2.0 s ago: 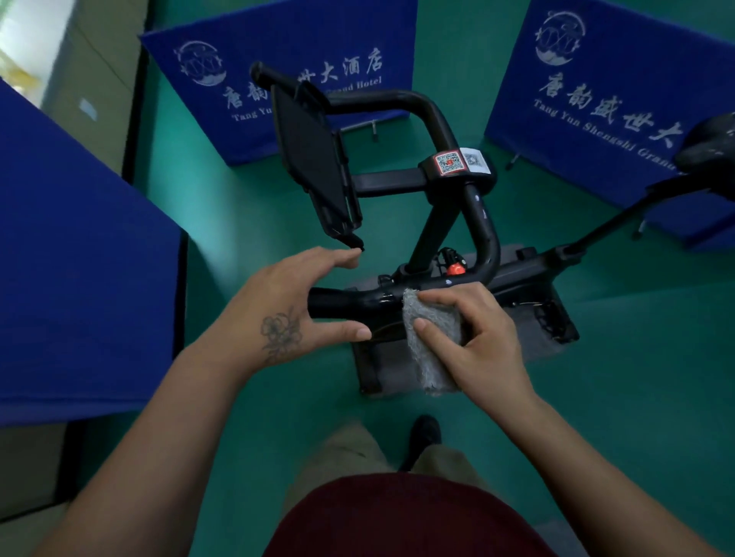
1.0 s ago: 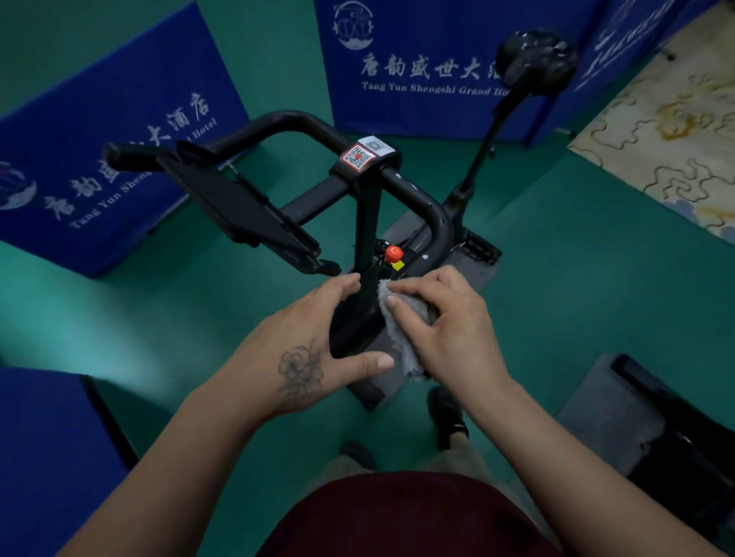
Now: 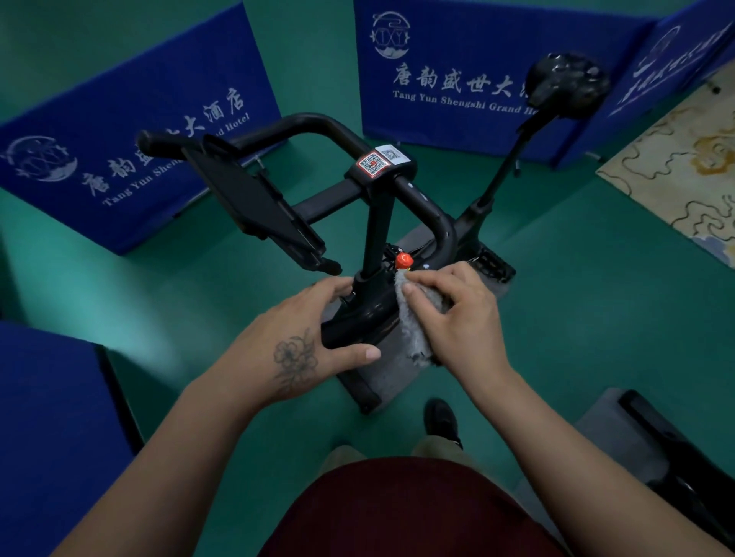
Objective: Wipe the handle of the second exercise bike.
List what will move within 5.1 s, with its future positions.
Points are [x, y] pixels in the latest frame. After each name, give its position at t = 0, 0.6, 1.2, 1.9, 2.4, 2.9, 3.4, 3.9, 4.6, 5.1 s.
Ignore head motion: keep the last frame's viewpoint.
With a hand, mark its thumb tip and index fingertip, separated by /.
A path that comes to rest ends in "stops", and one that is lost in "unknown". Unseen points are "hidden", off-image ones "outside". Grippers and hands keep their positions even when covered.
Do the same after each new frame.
grey cleaning cloth: [418, 316] [426, 317] [447, 298] [465, 261] [464, 256] [457, 241] [452, 227] [437, 214] [431, 211] [423, 208]
left hand: [382, 352]/[358, 274] [391, 351]/[361, 268] [407, 328]/[374, 252] [418, 329]/[382, 240] [445, 290]/[399, 238] [460, 265]/[402, 230] [465, 262]/[404, 226] stops
right hand: [410, 287]/[408, 277] [416, 290]/[417, 278] [430, 273]/[429, 261] [452, 236]/[450, 228] [446, 229]/[441, 226] [439, 216]/[434, 213] [433, 204]/[429, 201] [418, 192]/[415, 189] [411, 190]/[408, 190] [401, 182]/[398, 182]

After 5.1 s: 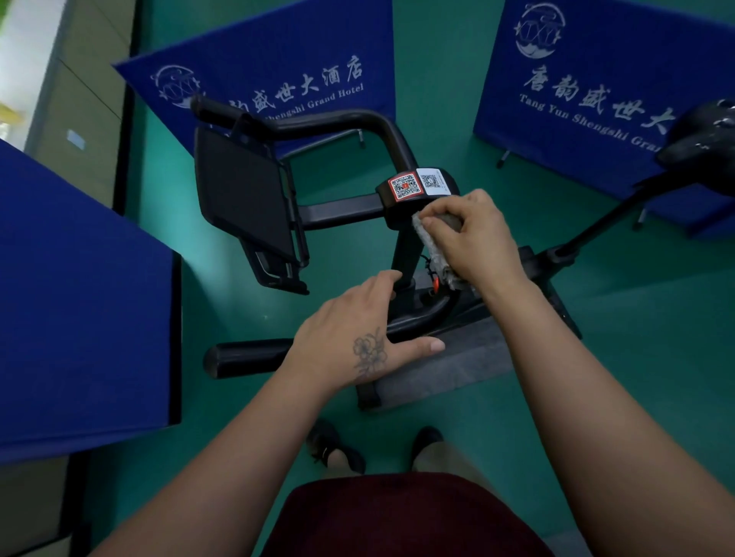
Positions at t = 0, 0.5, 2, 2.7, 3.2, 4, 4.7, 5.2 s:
grey cleaning cloth: [439, 253] [437, 247] [483, 230] [457, 233] [464, 245] [473, 298] [469, 314] [448, 337]
left hand: [447, 339]/[403, 266] [446, 338]/[403, 266] [448, 341]/[406, 268] [448, 342]/[404, 276] [449, 342]/[407, 278] [450, 350]/[409, 277] [446, 377]/[429, 296] [422, 398]/[426, 301]
right hand: [424, 217]/[421, 216] [420, 212]/[419, 210] [476, 224]/[487, 207] [452, 228]/[453, 219] [458, 238]/[459, 231] [469, 277]/[470, 269] [465, 296]/[467, 287] [458, 312]/[461, 307]

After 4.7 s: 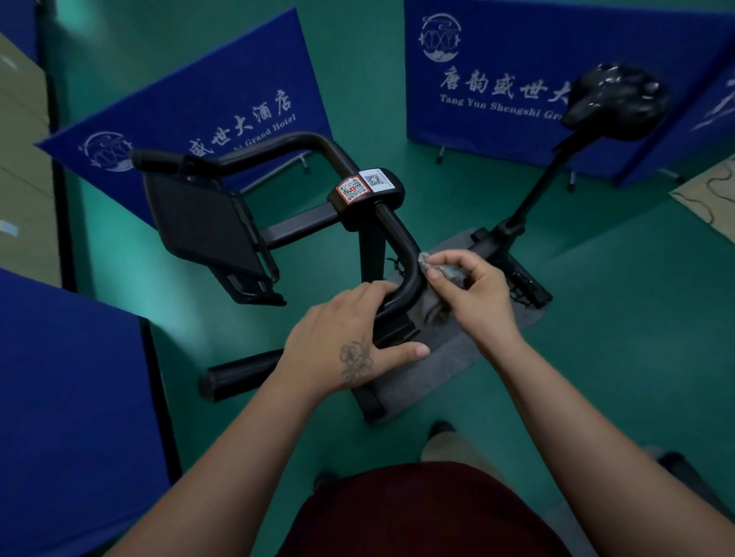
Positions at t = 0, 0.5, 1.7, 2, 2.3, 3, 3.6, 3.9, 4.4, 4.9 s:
grey cleaning cloth: [438, 287] [425, 312] [394, 339] [365, 355] [353, 362] [305, 388] [285, 399] [234, 416] [180, 447] [143, 347]
left hand: [430, 343]/[398, 279] [413, 367]/[396, 283] [273, 423]/[295, 345] [280, 433]/[294, 352] [276, 438]/[292, 351] [265, 452]/[291, 349] [244, 465]/[259, 355] [231, 480]/[249, 355] [166, 449]/[202, 375] [142, 355]/[133, 343]
right hand: [429, 272]/[429, 263] [427, 288]/[428, 282] [392, 324]/[396, 317] [372, 340]/[377, 333] [358, 347]/[362, 341] [304, 373]/[309, 368] [289, 381]/[295, 373] [239, 401]/[247, 386] [193, 420]/[195, 398] [228, 328]/[220, 315]

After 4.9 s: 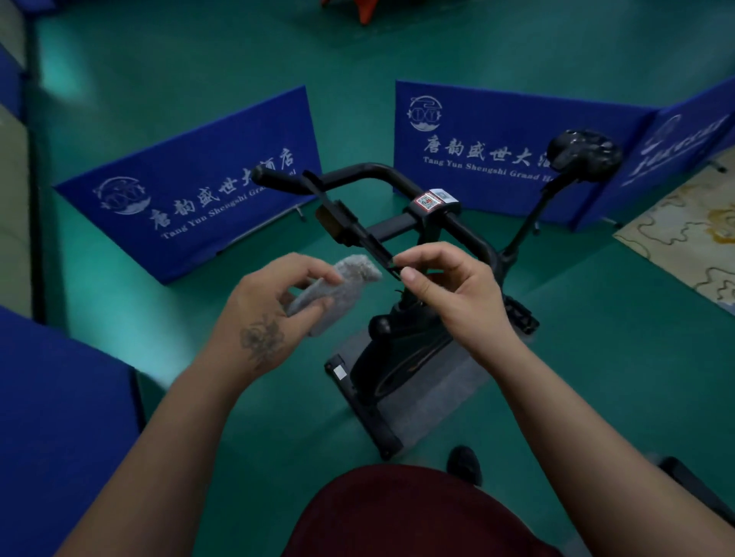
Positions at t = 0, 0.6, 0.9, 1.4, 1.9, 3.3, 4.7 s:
grey cleaning cloth: [334, 293] [363, 321] [374, 313] [387, 309] [411, 299] [460, 276] [472, 258]
left hand: [324, 304]/[336, 285] [361, 320]/[372, 296] [370, 309]/[375, 295] [389, 298]/[390, 290] [404, 295]/[415, 288] [488, 306]/[462, 271] [470, 268]/[469, 243]
right hand: [405, 274]/[402, 263] [495, 272]/[494, 262] [487, 273]/[487, 264] [489, 271]/[488, 263] [499, 266]/[499, 258] [497, 263]/[500, 247] [491, 267]/[493, 243]

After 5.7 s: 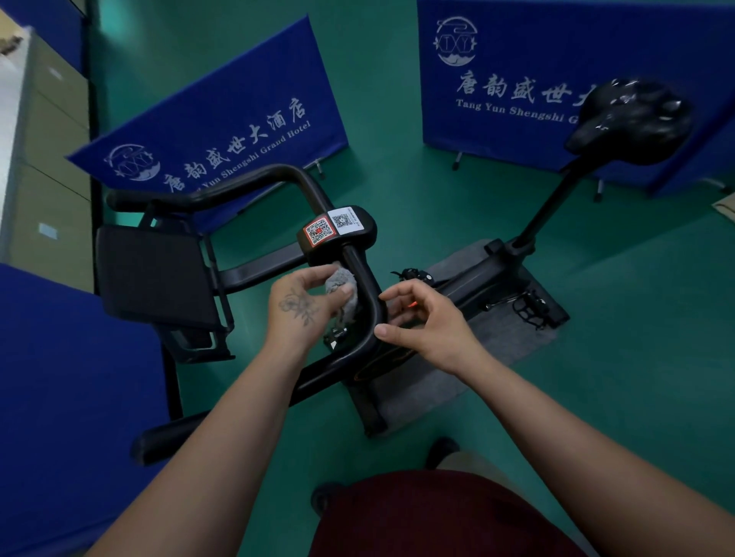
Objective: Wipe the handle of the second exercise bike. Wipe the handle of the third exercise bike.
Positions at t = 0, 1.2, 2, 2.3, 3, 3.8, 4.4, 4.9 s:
grey cleaning cloth: [342, 293] [342, 302] [377, 305] [383, 310] outside outside hidden hidden
left hand: [354, 291]/[342, 268] [354, 300]/[342, 273] [355, 313]/[352, 266] [352, 327]/[360, 283] [543, 518]/[583, 447] outside unknown
right hand: [375, 334]/[383, 301] [374, 334]/[381, 301] [389, 288]/[389, 273] [402, 289]/[406, 284] outside unknown

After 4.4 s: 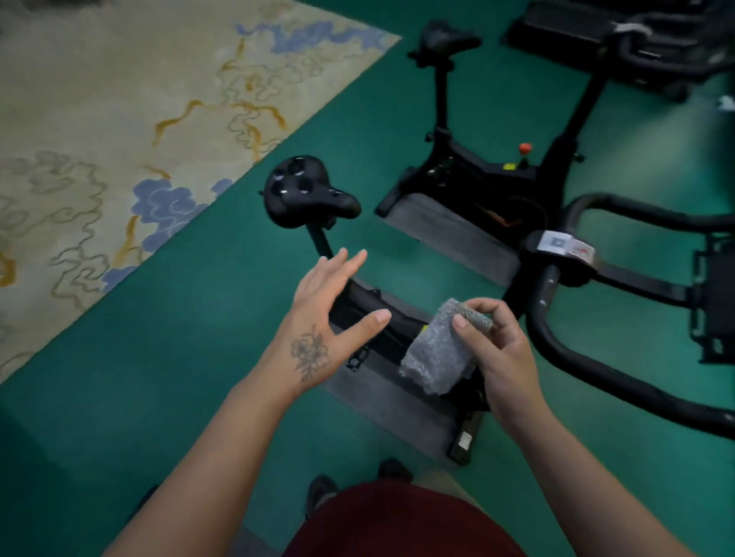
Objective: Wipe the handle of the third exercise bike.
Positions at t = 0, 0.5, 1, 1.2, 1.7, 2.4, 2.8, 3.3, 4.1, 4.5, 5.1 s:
grey cleaning cloth: [442, 348] [589, 483] outside outside outside outside [725, 437] [731, 434] outside outside outside
left hand: [387, 310]/[365, 250] [561, 388]/[562, 307] [726, 459]/[724, 364] outside outside [726, 441]/outside [727, 424]/outside [733, 411]/outside [676, 369]/[697, 344] [596, 319]/[620, 290] [590, 300]/[619, 268]
right hand: [455, 323]/[460, 316] [614, 465]/[614, 456] outside outside outside outside outside outside outside outside outside

